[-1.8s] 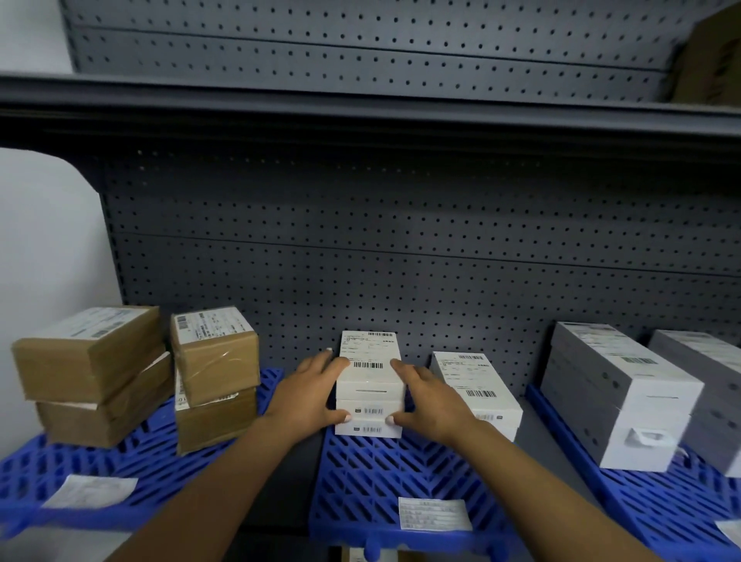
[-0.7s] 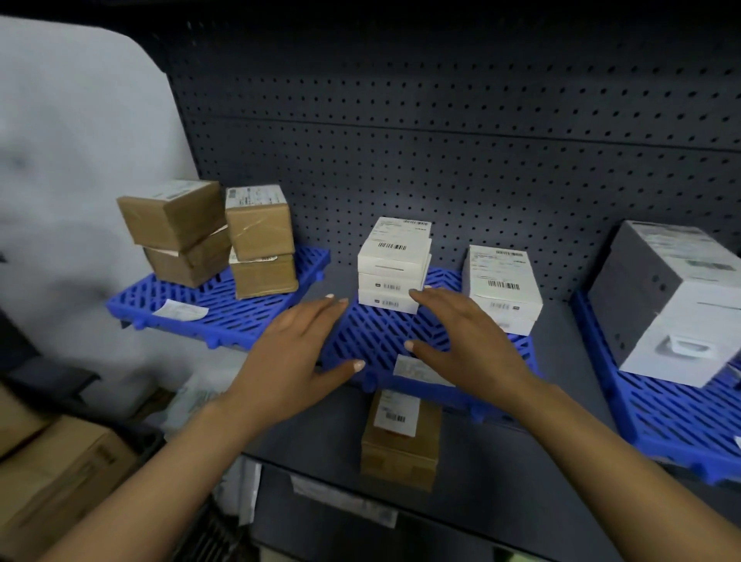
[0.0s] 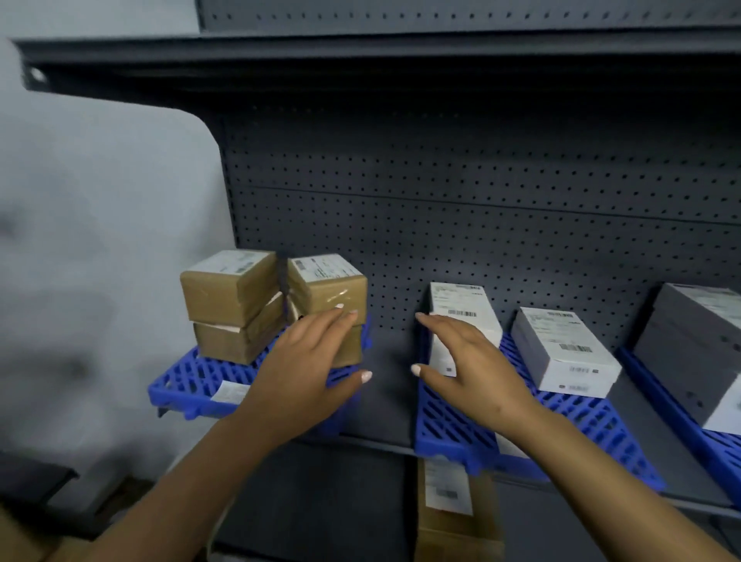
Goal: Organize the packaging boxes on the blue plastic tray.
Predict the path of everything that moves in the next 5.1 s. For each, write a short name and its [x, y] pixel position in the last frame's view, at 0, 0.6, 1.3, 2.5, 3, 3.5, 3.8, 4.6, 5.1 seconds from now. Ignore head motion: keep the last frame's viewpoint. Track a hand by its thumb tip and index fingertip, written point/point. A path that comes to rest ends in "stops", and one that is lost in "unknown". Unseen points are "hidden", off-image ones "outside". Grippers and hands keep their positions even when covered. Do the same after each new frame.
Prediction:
left hand: [370, 367]/[353, 310] [331, 329]/[315, 263] [332, 332]/[313, 270] [332, 312]/[315, 258] [334, 309]/[311, 250] [332, 308]/[289, 246] [319, 319]/[297, 251] [209, 318]/[184, 264] [219, 318]/[187, 264]
right hand: [413, 362]/[416, 306] [354, 323]/[369, 257] [344, 332]/[363, 274] [349, 317]/[360, 264] [351, 315]/[363, 260] [356, 303]/[371, 247] [347, 315]/[355, 253] [237, 316]/[238, 257] [224, 326]/[240, 259]

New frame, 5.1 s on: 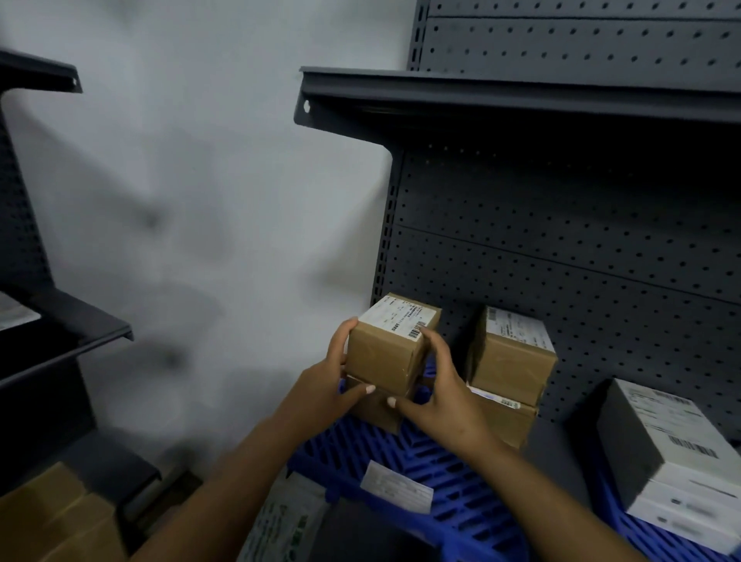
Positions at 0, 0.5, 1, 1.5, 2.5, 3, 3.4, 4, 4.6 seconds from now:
stack of two brown cardboard boxes: [390, 358] [389, 351] [387, 342] [390, 336] stops
left hand: [379, 382]/[360, 316] [379, 366]/[364, 307] [375, 355]/[361, 298] [376, 346]/[363, 294] [390, 310]/[370, 265] [541, 369]/[527, 294] [737, 488]/[703, 396] [673, 481]/[664, 430] [654, 474]/[652, 430]
right hand: [388, 397]/[421, 322] [390, 380]/[419, 313] [388, 366]/[415, 303] [391, 360]/[417, 299] [400, 341]/[441, 282] [574, 400]/[573, 337] outside outside/[737, 458] outside/[735, 462]

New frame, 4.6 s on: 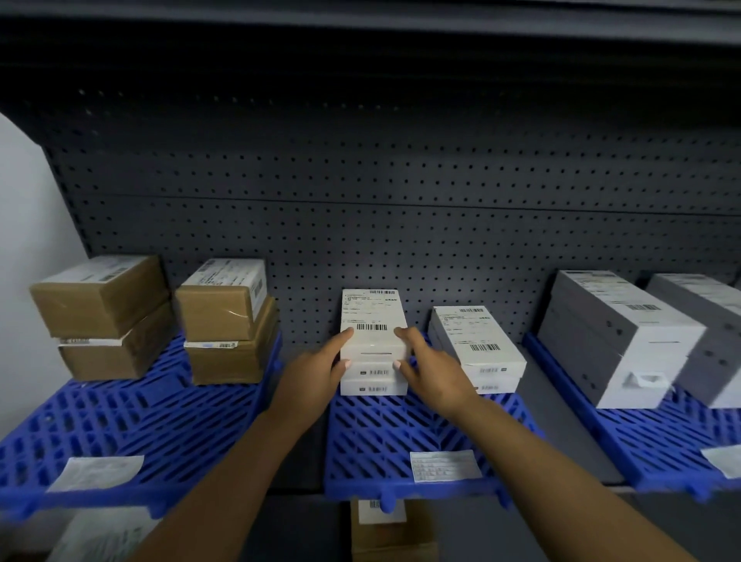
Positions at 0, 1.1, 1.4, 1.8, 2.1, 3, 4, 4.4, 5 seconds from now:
left hand: [347, 358]/[347, 325] [480, 371]/[480, 324] [464, 376]/[467, 341] [465, 379]/[467, 349] [466, 375]/[469, 344] [672, 349]/[671, 294] [647, 351]/[645, 308] [690, 383]/[688, 321] outside/[680, 411]
right hand: [396, 356]/[396, 327] [506, 377]/[500, 336] [504, 382]/[497, 342] [508, 372]/[496, 343] [506, 375]/[498, 343] [695, 356]/[692, 308] [687, 355]/[677, 312] [719, 383]/outside outside/[719, 404]

